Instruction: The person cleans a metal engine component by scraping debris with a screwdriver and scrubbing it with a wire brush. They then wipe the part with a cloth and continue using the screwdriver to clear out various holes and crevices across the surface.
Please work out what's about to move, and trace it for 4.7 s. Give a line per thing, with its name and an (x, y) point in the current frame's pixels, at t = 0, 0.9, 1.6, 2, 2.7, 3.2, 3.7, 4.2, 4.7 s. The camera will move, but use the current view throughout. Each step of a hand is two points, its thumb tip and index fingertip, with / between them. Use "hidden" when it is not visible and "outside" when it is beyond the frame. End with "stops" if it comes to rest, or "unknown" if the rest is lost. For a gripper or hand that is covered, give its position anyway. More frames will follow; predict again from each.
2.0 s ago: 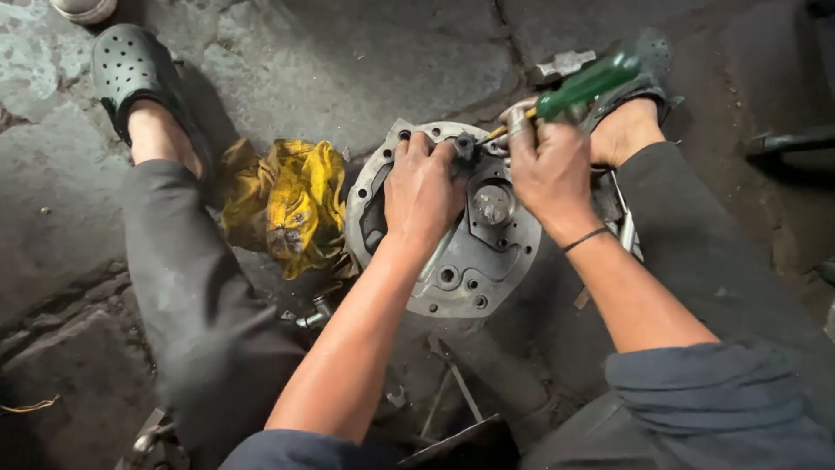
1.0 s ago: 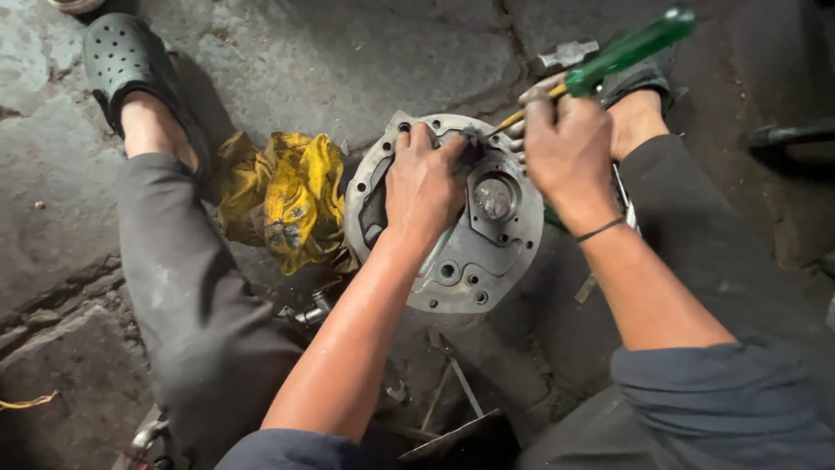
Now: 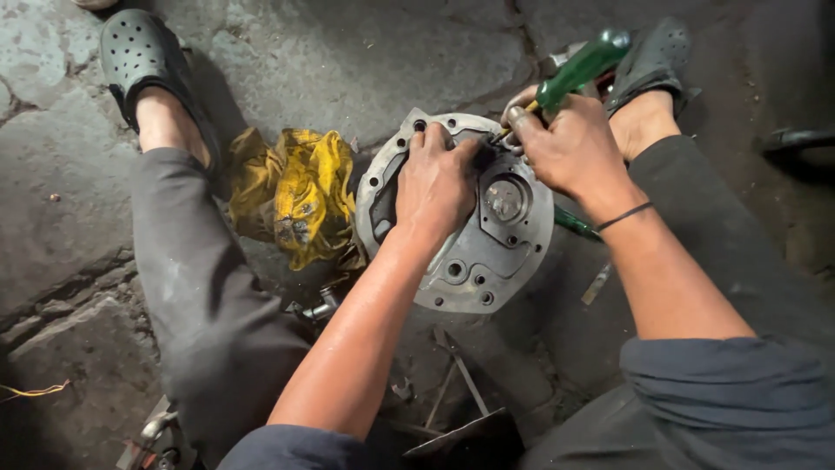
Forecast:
green-handled screwdriver with yellow shaft: (551, 94) (615, 58) (574, 89) (561, 118) (565, 114) (567, 99) (564, 94) (559, 87) (550, 89)
dark grey cleaning rag: (480, 153) (477, 176) (469, 167) stops
left hand: (459, 173)/(479, 142) (483, 182)/(471, 171) (453, 179)/(448, 157) stops
right hand: (519, 113)/(514, 111) (569, 72)/(558, 82) (533, 98)/(522, 111) (526, 138)/(508, 140) (528, 136)/(508, 132) (528, 115)/(518, 119) (523, 110)/(514, 116) (523, 105)/(521, 104) (523, 114)/(510, 109)

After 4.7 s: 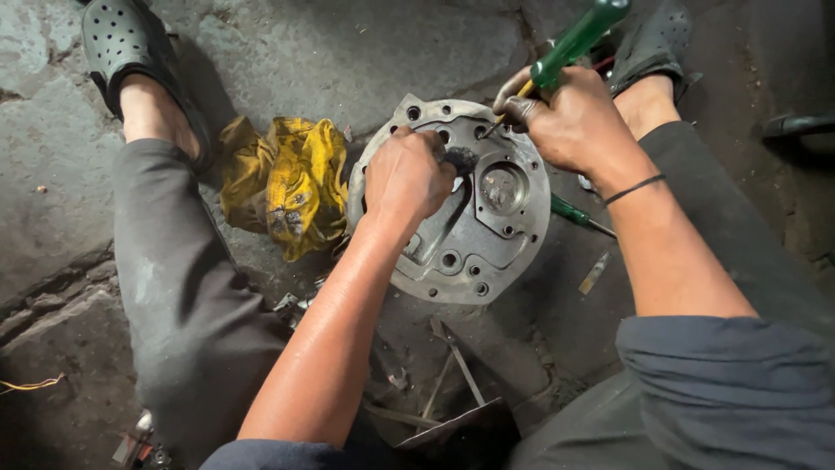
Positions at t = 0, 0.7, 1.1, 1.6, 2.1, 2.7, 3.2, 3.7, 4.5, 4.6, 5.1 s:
green-handled screwdriver with yellow shaft: (544, 74) (588, 108) (579, 101) (606, 44) (542, 78) (524, 83) (460, 128) (607, 69) (595, 47) (598, 48) (575, 90)
dark grey cleaning rag: (459, 159) (456, 159) (445, 152) (438, 155) (456, 154) (449, 160) (439, 160) (462, 141) (476, 141) stops
left hand: (443, 169)/(439, 150) (442, 170)/(437, 146) (444, 138)/(442, 130) (446, 138)/(446, 127) (453, 151)/(453, 146) (427, 135)/(444, 104) (428, 143)/(450, 109) (411, 152)/(431, 131) (470, 161)/(468, 144) (467, 157)/(463, 144) (469, 162)/(460, 141)
right hand: (516, 101)/(503, 96) (550, 100)/(540, 109) (550, 100)/(536, 108) (569, 67)/(562, 60) (517, 116)/(526, 123) (500, 129)/(503, 127) (463, 168)/(460, 149) (561, 92)/(568, 85) (583, 40)/(580, 36) (571, 58)/(579, 47) (529, 104)/(541, 88)

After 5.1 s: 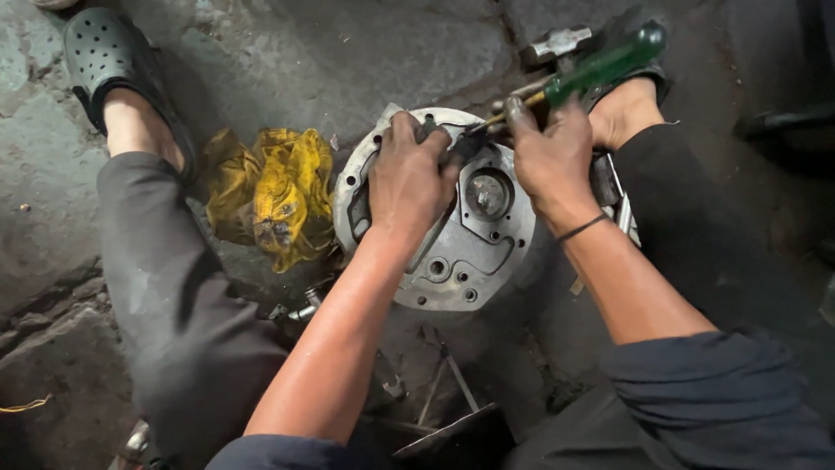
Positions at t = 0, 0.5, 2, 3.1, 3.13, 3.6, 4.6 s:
green-handled screwdriver with yellow shaft: (556, 90) (559, 83) (538, 104) (541, 102) (540, 103) (538, 110) (568, 98)
right hand: (511, 105)/(522, 89) (509, 108)/(507, 100) (502, 127)/(493, 114) (507, 123)/(495, 113) (507, 124)/(495, 115) (500, 134)/(488, 125) (504, 109)/(522, 136)

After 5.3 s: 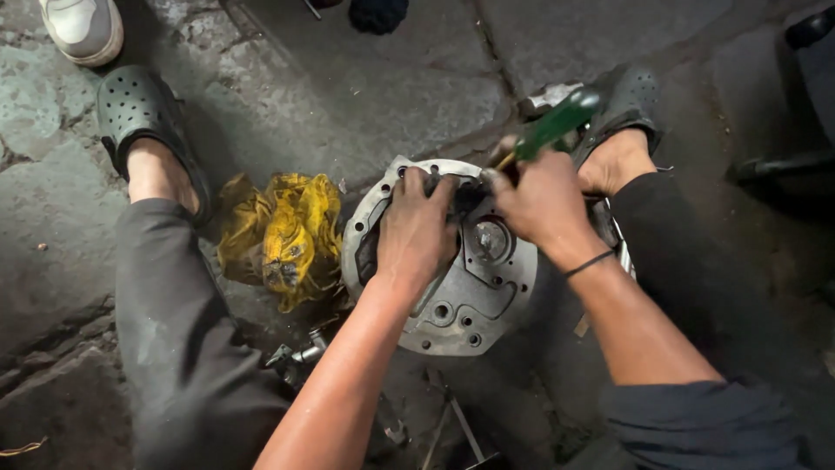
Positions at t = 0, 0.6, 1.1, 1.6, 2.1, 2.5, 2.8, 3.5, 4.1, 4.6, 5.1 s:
green-handled screwdriver with yellow shaft: (526, 146) (528, 197) (549, 187) (582, 135) (561, 133) (481, 171) (521, 142) (505, 137) (540, 114) (546, 124) (543, 136)
dark grey cleaning rag: (463, 196) (456, 198) (459, 197) (467, 210) (464, 210) (445, 226) (437, 221) (437, 191) (445, 188) (451, 189) (454, 190)
left hand: (448, 229)/(453, 180) (449, 223)/(450, 181) (448, 225)/(450, 182) (448, 235)/(462, 203) (434, 222)/(436, 215) (440, 205)/(447, 188) (433, 194)/(437, 179) (389, 175)/(369, 155) (440, 198)/(441, 170) (449, 198)/(439, 176) (449, 209)/(451, 177)
right hand: (493, 173)/(498, 163) (495, 200)/(481, 188) (500, 197)/(483, 185) (523, 173)/(513, 159) (517, 167)/(508, 157) (466, 201)/(465, 195) (488, 170)/(491, 176) (479, 167)/(478, 162) (513, 134)/(506, 145) (512, 136)/(506, 136) (506, 146)/(502, 141)

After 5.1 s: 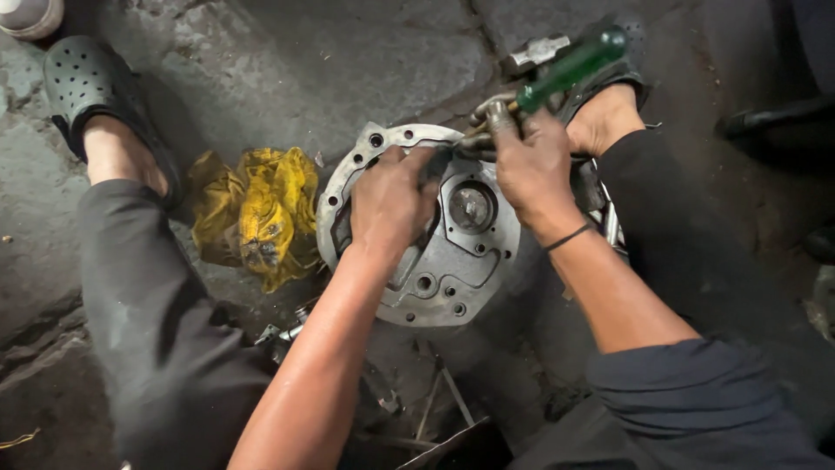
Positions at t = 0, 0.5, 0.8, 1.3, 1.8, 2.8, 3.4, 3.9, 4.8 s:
green-handled screwdriver with yellow shaft: (528, 99) (532, 113) (494, 122) (497, 114) (582, 67) (552, 96) (626, 125) (451, 202) (625, 120)
dark grey cleaning rag: (436, 164) (442, 172) (445, 176) (446, 174) (441, 181) (395, 211) (366, 225) (414, 272) (270, 208)
left hand: (432, 185)/(432, 150) (445, 194)/(433, 165) (453, 197)/(440, 161) (452, 202)/(439, 170) (436, 201)/(436, 167) (393, 229)/(387, 197) (358, 199)/(361, 197) (422, 258)/(415, 247) (274, 213)/(257, 192)
right hand: (488, 113)/(484, 108) (494, 125)/(482, 127) (474, 139)/(464, 140) (476, 130)/(468, 138) (536, 90)/(527, 91) (516, 93)/(502, 117) (587, 113)/(550, 164) (447, 236)/(443, 230) (586, 141)/(575, 138)

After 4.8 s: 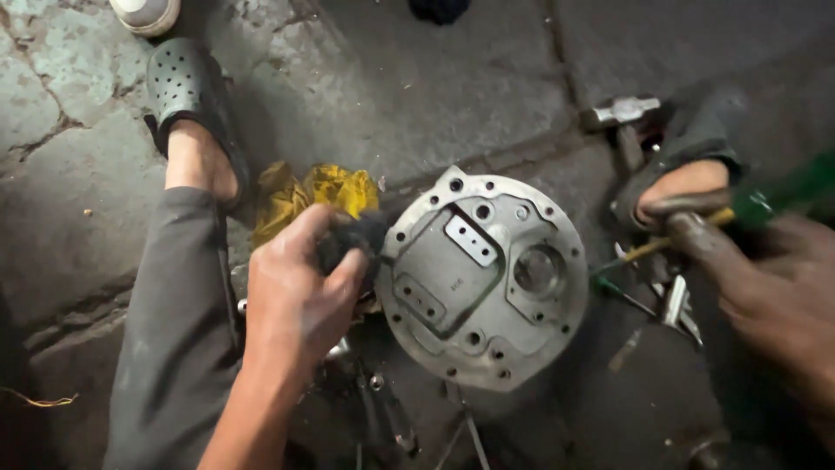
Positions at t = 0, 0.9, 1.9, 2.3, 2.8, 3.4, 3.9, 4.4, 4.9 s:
green-handled screwdriver with yellow shaft: (737, 211) (657, 236) (578, 158) (537, 183) (544, 170) (532, 156) (525, 172) (583, 200) (644, 229)
dark grey cleaning rag: (352, 243) (445, 188) (445, 182) (445, 183) (446, 181) (445, 185) (443, 185) (351, 128) (367, 153)
left hand: (355, 249)/(343, 223) (432, 192)/(448, 167) (453, 190)/(455, 169) (459, 193)/(447, 155) (458, 193)/(455, 171) (455, 198)/(452, 173) (451, 195)/(450, 177) (347, 116)/(356, 108) (337, 130)/(367, 134)
right hand: (687, 225)/(671, 217) (603, 239)/(604, 219) (536, 163)/(541, 151) (504, 187)/(516, 177) (514, 173)/(520, 164) (492, 162)/(498, 139) (528, 122)/(512, 150) outside (756, 178)/(637, 220)

